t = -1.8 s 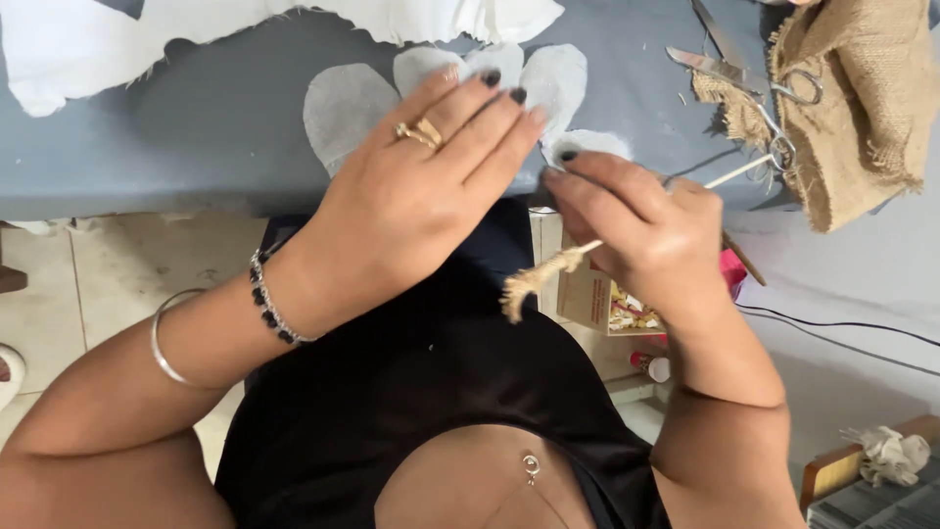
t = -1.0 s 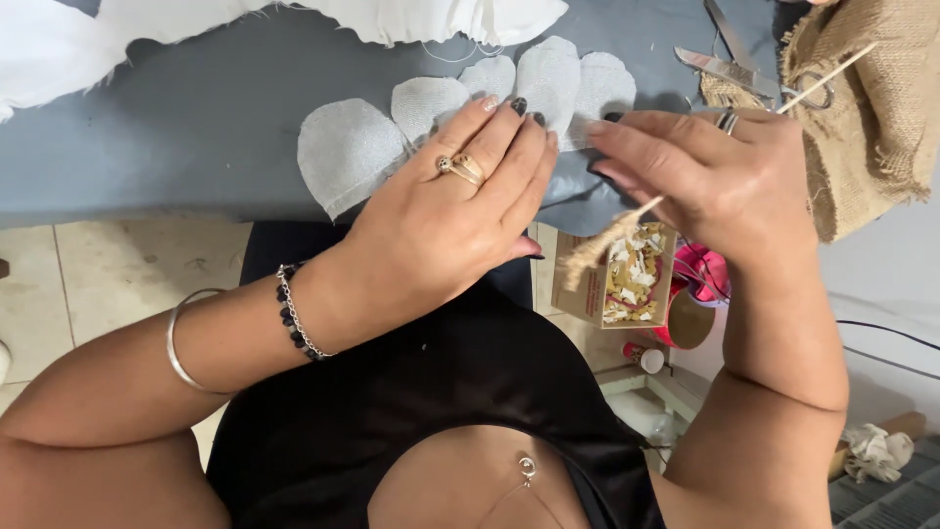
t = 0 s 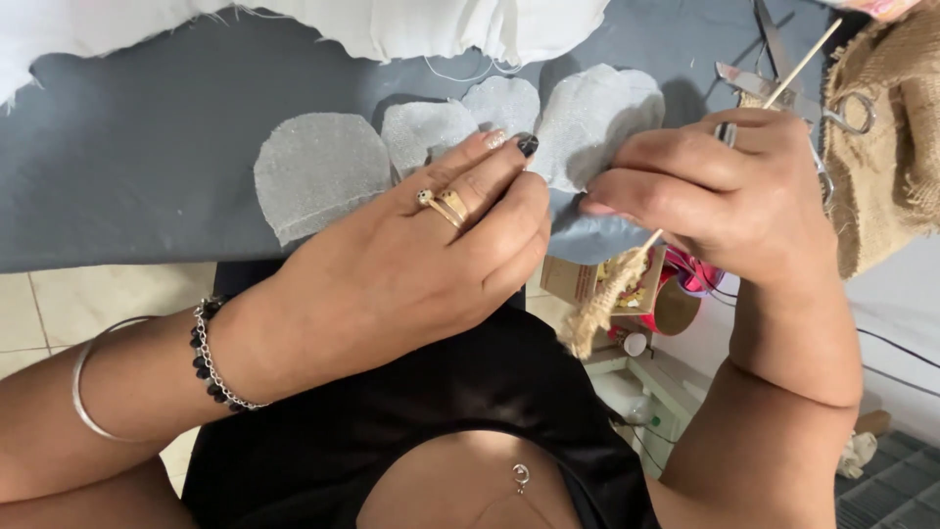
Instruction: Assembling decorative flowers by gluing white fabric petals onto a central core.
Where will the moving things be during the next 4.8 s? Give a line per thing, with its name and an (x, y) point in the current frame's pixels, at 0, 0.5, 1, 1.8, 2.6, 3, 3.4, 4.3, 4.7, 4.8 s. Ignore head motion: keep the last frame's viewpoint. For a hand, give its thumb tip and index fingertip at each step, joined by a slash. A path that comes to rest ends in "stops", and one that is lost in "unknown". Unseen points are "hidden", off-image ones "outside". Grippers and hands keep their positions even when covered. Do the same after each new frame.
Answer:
gathered strip of sheer white fabric petals: (496, 115) (498, 130) (504, 137) (462, 152) (451, 169) (451, 176) (410, 170) (421, 165) (431, 161) (391, 189)
wooden skewer with burlap flower core: (690, 194) (665, 204) (658, 191) (619, 194) (594, 207) (593, 218) (552, 227) (460, 299) (481, 294) (501, 298)
left hand: (520, 223)/(526, 198) (481, 246)/(501, 212) (468, 241)/(492, 216) (435, 263)/(427, 198) (374, 253)/(378, 228) (346, 261)/(332, 257) (275, 241)/(278, 243) (260, 218)/(272, 238) (257, 212)/(291, 229) (228, 210)/(249, 258)
right hand: (593, 188)/(596, 189) (572, 192)/(557, 185) (551, 180)/(544, 175) (533, 176)/(499, 179) (489, 195)/(486, 201) (468, 255)/(494, 214) (447, 221)/(433, 218) (358, 240)/(355, 211) (401, 235)/(395, 198) (418, 255)/(440, 185)

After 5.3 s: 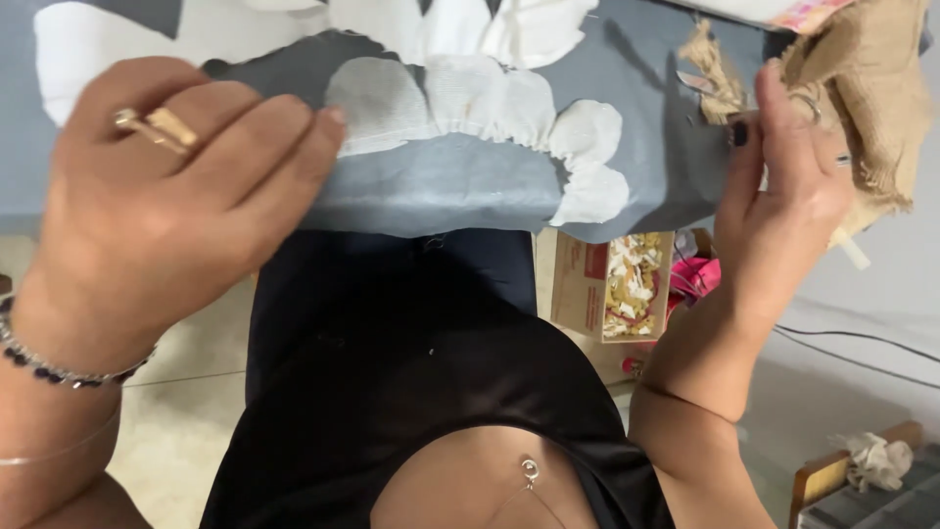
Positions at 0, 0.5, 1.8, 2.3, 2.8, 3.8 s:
wooden skewer with burlap flower core: (756, 132) (700, 123) hidden (638, 162) stops
clear glue bottle with white and blue label: hidden hidden (684, 112) (639, 87) (573, 51) hidden
left hand: (314, 89)/(312, 137) (259, 137)/(304, 157) unknown
right hand: (755, 125)/(773, 75) (698, 97)/(701, 77) (794, 57)/(850, 24) unknown

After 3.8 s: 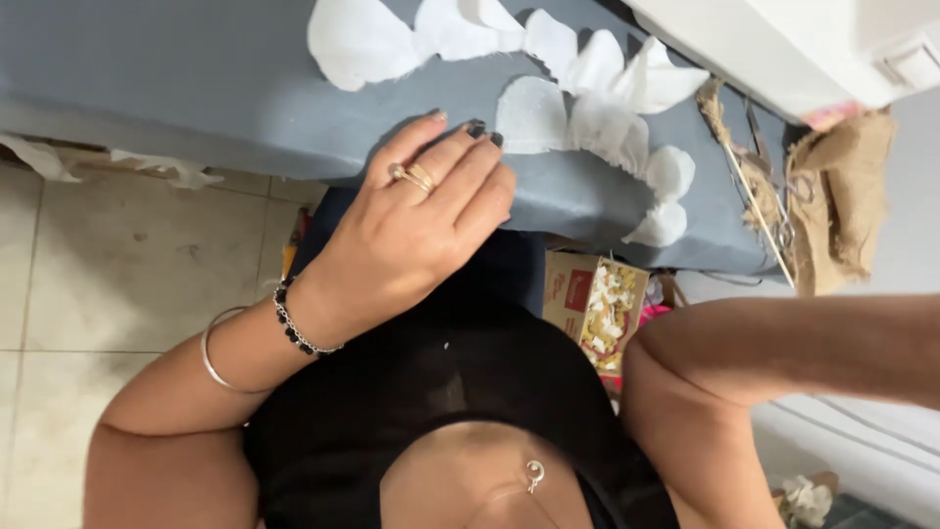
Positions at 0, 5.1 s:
left hand: (495, 180)/(501, 180) (519, 185)/(506, 175)
right hand: (886, 77)/(838, 49) (809, 78)/(800, 49)

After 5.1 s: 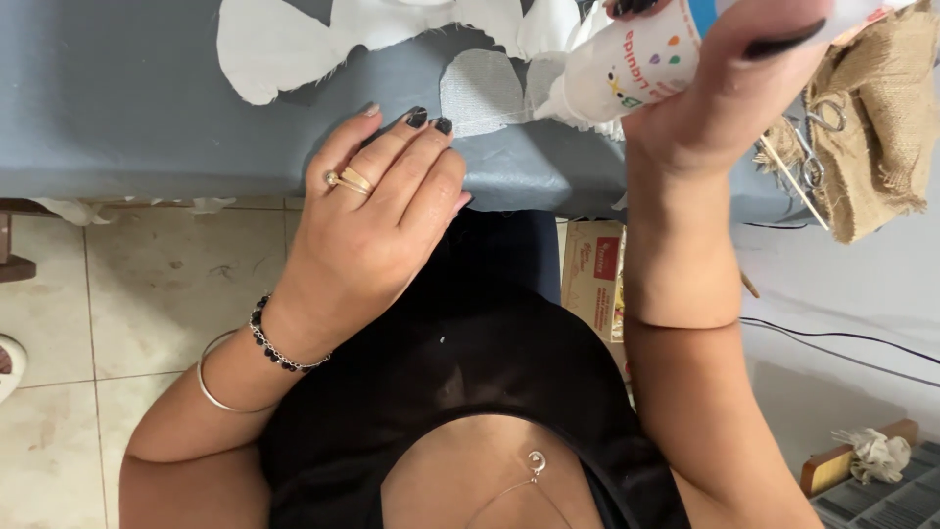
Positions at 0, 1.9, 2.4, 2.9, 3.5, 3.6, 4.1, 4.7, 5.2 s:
clear glue bottle with white and blue label: (676, 41) hidden hidden (668, 54) (647, 52) (648, 52) (595, 56) (592, 60) (563, 63)
left hand: (464, 173)/(451, 164) (465, 173)/(451, 161) (465, 171)/(451, 163) (465, 174)/(453, 162) (454, 171)/(452, 164) (455, 170)/(451, 163) (440, 172)/(453, 168) (455, 169)/(463, 138) (464, 177)/(462, 143)

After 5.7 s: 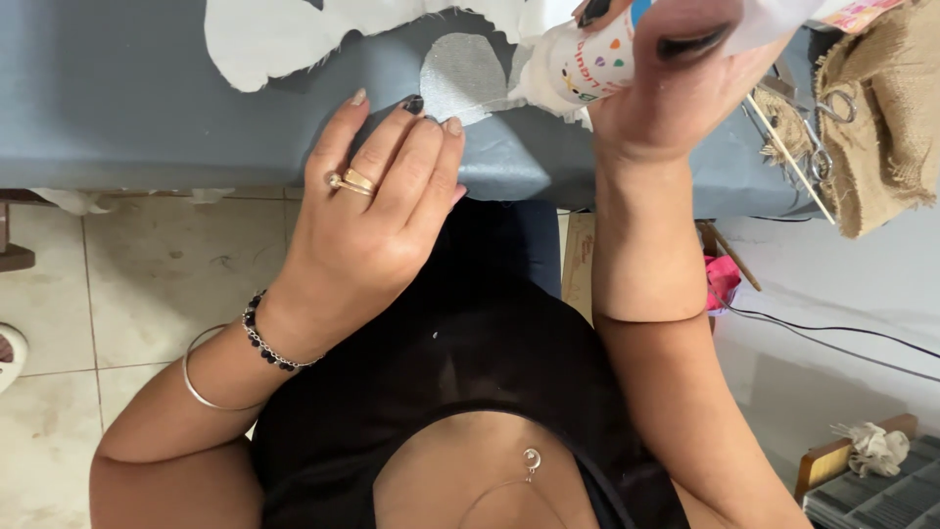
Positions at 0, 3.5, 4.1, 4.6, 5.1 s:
clear glue bottle with white and blue label: (632, 41) (628, 84) (722, 110) (714, 104) (706, 98)
left hand: (460, 167)/(453, 128) (605, 241)/(583, 135) (633, 222)/(629, 177) (602, 228)/(641, 152) (596, 258)/(639, 153)
right hand: outside (670, 56)/(725, 50) (718, 107)/(800, 72) unknown

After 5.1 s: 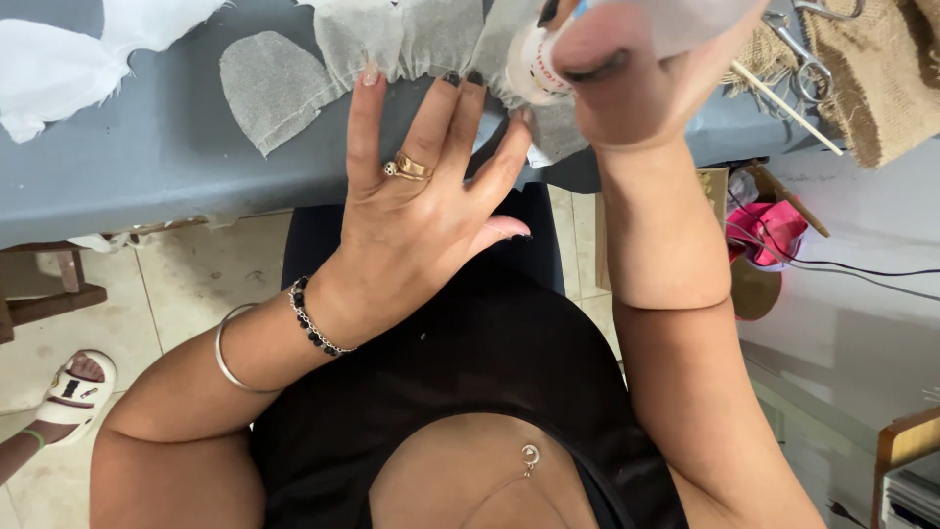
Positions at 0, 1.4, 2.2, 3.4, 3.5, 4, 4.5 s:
clear glue bottle with white and blue label: (587, 37) (680, 44) (700, 80) (689, 120) (718, 128) (727, 126) (650, 221)
left hand: (518, 241)/(515, 119) (515, 263)/(530, 146) (520, 284)/(535, 130) (518, 280)/(534, 126) (520, 281)/(536, 126) (526, 279)/(535, 127) (519, 277)/(542, 135)
right hand: (594, 31)/outside (697, 24)/outside (734, 103)/(676, 62) (754, 180)/(724, 49) (764, 198)/(739, 46) (774, 203)/(763, 37) (585, 248)/(606, 172)

